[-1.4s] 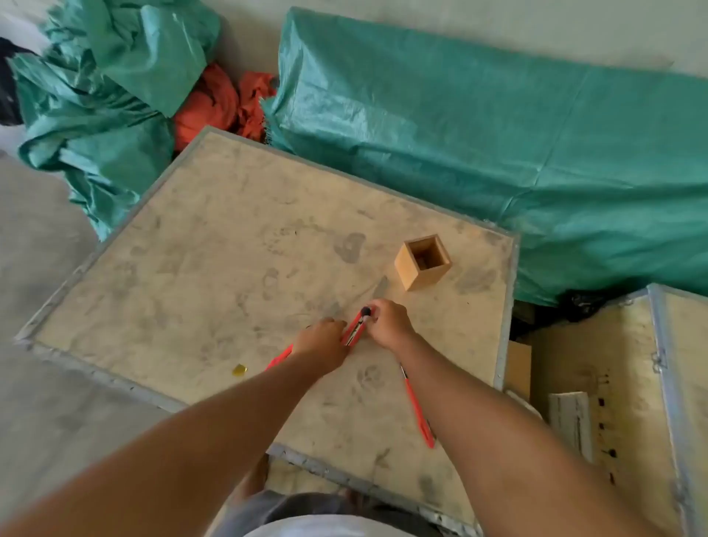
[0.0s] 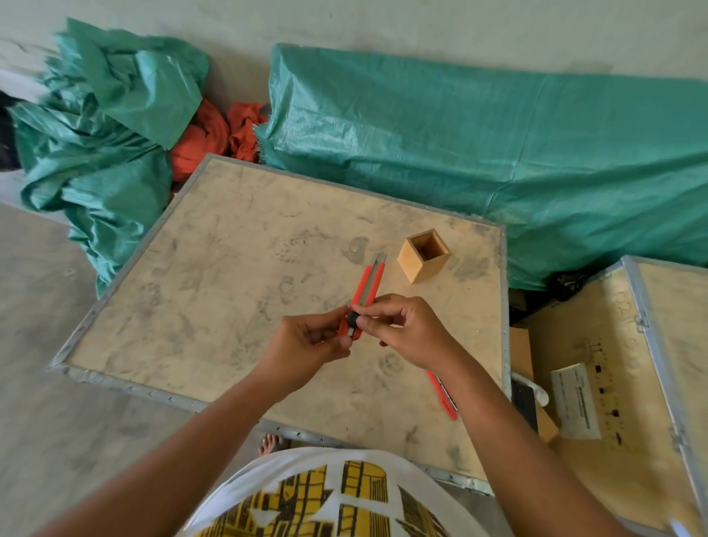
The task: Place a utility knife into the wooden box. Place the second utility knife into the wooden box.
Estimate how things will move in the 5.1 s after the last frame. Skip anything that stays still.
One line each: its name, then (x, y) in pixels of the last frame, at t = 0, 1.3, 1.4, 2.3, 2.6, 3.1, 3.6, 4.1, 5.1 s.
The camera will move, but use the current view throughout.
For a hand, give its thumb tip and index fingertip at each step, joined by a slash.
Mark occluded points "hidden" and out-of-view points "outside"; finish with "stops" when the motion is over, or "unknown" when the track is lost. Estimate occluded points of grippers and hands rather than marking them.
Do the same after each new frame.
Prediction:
red utility knife: (363, 297) (399, 297) (410, 288) (450, 231) (438, 241) (439, 254) stops
red utility knife: (320, 348) (320, 348) (320, 348) (320, 348) (320, 348) (320, 348) (320, 348) (315, 344) (361, 303)
left hand: (349, 343)/(354, 310) (385, 352)/(386, 310) (393, 344)/(397, 301) (430, 263)/(420, 241) (430, 265)/(419, 242) (401, 275)/(386, 249) (314, 351)/(302, 327) (310, 370)/(315, 354) (351, 344)/(353, 313)
right hand: (360, 319)/(352, 305) (405, 299)/(404, 292) (417, 290)/(414, 277) (452, 235)/(450, 226) (446, 245)/(442, 232) (440, 258)/(437, 244) (343, 326)/(342, 315) (328, 330)/(327, 325) (358, 326)/(354, 313)

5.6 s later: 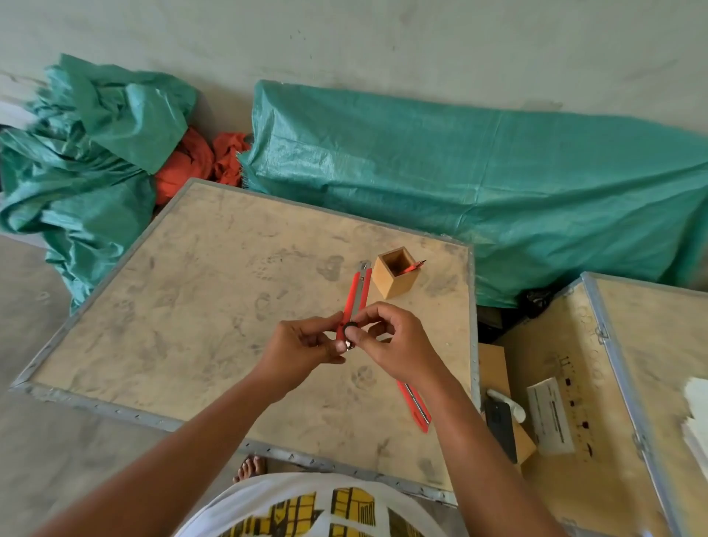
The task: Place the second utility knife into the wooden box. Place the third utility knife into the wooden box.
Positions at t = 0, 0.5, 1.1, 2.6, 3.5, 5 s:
red utility knife: (355, 306) (370, 292) (411, 249) (404, 261) stops
red utility knife: (415, 404) (415, 404) (415, 404) (415, 404) (411, 396) (352, 288)
left hand: (345, 348)/(349, 317) (357, 336)/(361, 305) (386, 284)/(391, 261) (401, 297)/(380, 270) (414, 412)/(410, 398) (339, 310)/(346, 296)
right hand: (348, 330)/(352, 320) (366, 321)/(363, 308) (414, 258)/(411, 241) (438, 272)/(433, 264) (404, 369)/(394, 367) (353, 310)/(347, 298)

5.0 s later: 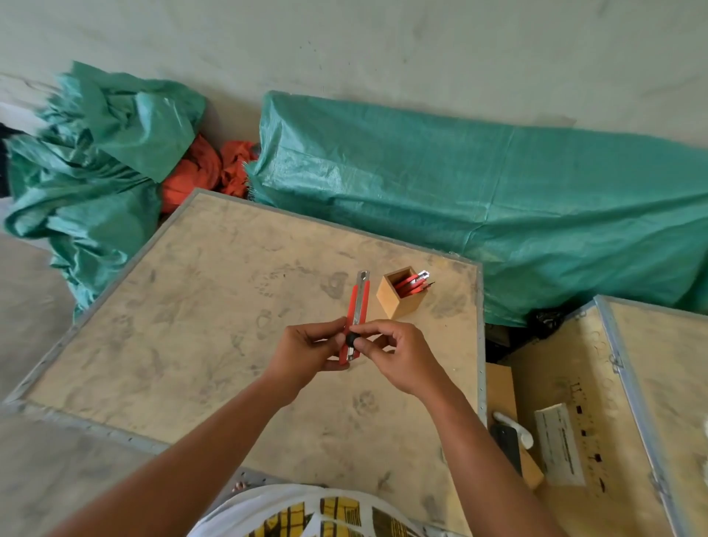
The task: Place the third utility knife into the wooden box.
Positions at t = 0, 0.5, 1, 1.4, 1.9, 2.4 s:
red utility knife: (355, 316) (363, 307) (393, 303) (431, 269) (427, 246) (411, 266)
left hand: (341, 340)/(348, 324) (349, 331)/(355, 315) (372, 327)/(381, 311) (406, 293)/(415, 279) (408, 283)/(395, 261) (408, 298)/(391, 272)
right hand: (356, 341)/(350, 327) (358, 332)/(366, 325) (396, 314)/(396, 301) (434, 270)/(432, 253) (430, 255)/(429, 243) (411, 281)/(409, 270)

